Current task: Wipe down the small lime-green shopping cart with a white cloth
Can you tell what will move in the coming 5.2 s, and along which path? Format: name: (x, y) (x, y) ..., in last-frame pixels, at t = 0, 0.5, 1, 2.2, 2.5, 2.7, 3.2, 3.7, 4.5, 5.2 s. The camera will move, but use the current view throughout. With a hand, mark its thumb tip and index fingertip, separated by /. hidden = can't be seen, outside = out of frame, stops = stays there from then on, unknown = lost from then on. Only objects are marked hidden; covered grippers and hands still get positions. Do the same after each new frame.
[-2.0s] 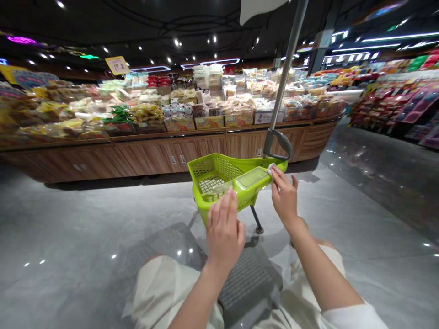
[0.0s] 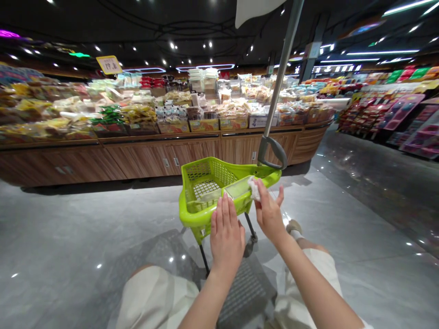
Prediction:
white cloth: (254, 188) (261, 181) (262, 181) (247, 191) (244, 193) (253, 189) (259, 184) (263, 183) (244, 189) (251, 186)
left hand: (237, 222)/(230, 197) (235, 224)/(231, 199) (233, 227)/(230, 199) (232, 229)/(231, 201) (234, 228)/(231, 201) (230, 230)/(229, 202) (229, 230)/(229, 202) (229, 230)/(228, 203) (231, 227)/(231, 201) (233, 227)/(231, 201)
right hand: (259, 202)/(258, 181) (269, 198)/(255, 181) (263, 203)/(254, 183) (257, 210)/(245, 191) (253, 214)/(244, 192) (260, 208)/(250, 189) (264, 204)/(254, 185) (265, 203)/(257, 183) (256, 210)/(244, 191) (261, 207)/(250, 187)

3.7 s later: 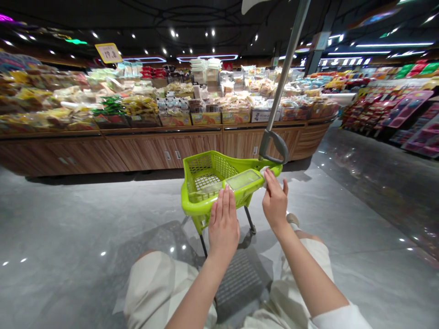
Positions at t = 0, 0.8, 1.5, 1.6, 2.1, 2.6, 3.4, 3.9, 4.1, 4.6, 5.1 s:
white cloth: (265, 173) (246, 178) (253, 176) (239, 185) (239, 184) (236, 185) (265, 170) (261, 172) (248, 178) (262, 171) (266, 168)
right hand: (266, 192)/(259, 173) (257, 198)/(246, 180) (262, 196)/(253, 176) (253, 203)/(241, 185) (250, 202)/(238, 186) (245, 205)/(236, 188) (271, 190)/(263, 171) (266, 193)/(259, 174) (259, 196)/(252, 176) (266, 191)/(257, 171) (270, 187)/(261, 169)

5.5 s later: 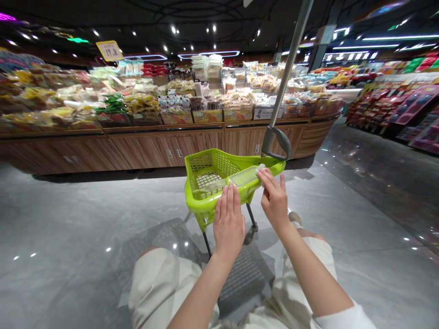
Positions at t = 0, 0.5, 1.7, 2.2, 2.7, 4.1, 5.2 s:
white cloth: (261, 170) (270, 165) (239, 182) (240, 181) (243, 180) (248, 175) (243, 184)
right hand: (265, 191)/(254, 172) (272, 185)/(261, 168) (251, 202)/(236, 185) (251, 202)/(238, 183) (253, 200)/(239, 183) (255, 195)/(243, 176) (251, 196)/(238, 183)

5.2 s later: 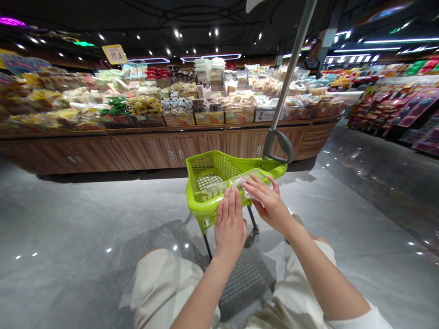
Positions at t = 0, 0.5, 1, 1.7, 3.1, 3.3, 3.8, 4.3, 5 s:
white cloth: (246, 186) (261, 185) (262, 176) (247, 184) (259, 183) (260, 181) (243, 185) (264, 180) (240, 187)
right hand: (254, 197)/(242, 185) (261, 185)/(259, 178) (262, 186)/(258, 172) (257, 197)/(247, 179) (268, 192)/(258, 180) (268, 192)/(259, 179) (249, 202)/(243, 186) (268, 193)/(264, 176) (254, 202)/(245, 184)

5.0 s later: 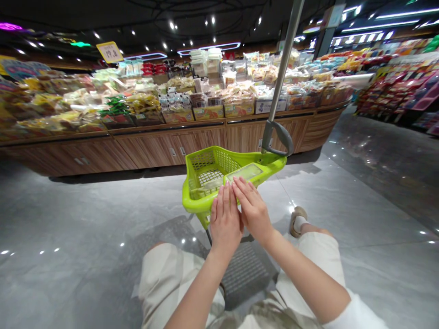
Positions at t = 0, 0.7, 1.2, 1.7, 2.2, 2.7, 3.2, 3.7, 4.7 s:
small lime-green shopping cart: (225, 179) (222, 179) (221, 179) (221, 180) (222, 179) (223, 179) (223, 178) (222, 179) (214, 187)
white cloth: (233, 182) (260, 168) (261, 168) (257, 169) (255, 170) (243, 175) (237, 176) (227, 181) (252, 177)
left hand: (237, 212)/(232, 186) (234, 214)/(230, 187) (231, 214)/(227, 188) (234, 213)/(227, 188) (237, 210)/(228, 187) (238, 210)/(229, 186) (238, 209)/(230, 186) (236, 209)/(229, 186) (214, 217)/(206, 191)
right hand: (249, 197)/(238, 179) (266, 182)/(257, 162) (265, 181)/(256, 164) (262, 184)/(253, 164) (262, 184)/(253, 164) (253, 188)/(242, 169) (249, 191)/(237, 172) (244, 194)/(231, 176) (259, 183)/(252, 174)

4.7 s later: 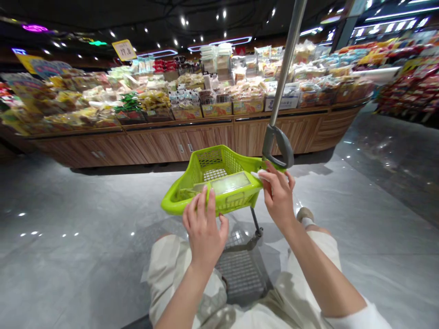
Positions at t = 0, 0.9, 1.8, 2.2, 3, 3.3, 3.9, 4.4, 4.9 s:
small lime-green shopping cart: (219, 183) (215, 186) (210, 186) stops
white cloth: (259, 175) (265, 177) (237, 183) (238, 182) (250, 175) (238, 180) (255, 173) (241, 180) (244, 177)
left hand: (219, 212)/(212, 187) (239, 214)/(237, 186) (240, 214)/(234, 186) (236, 212)/(234, 185) (238, 210)/(235, 183) (239, 210)/(236, 183) stops
right hand: (265, 181)/(259, 172) (268, 197)/(259, 179) (252, 203)/(244, 184) (254, 202)/(243, 185) (261, 198)/(251, 180) (255, 199)/(244, 182) (260, 196)/(253, 177) (254, 199)/(245, 182) (260, 196)/(247, 182)

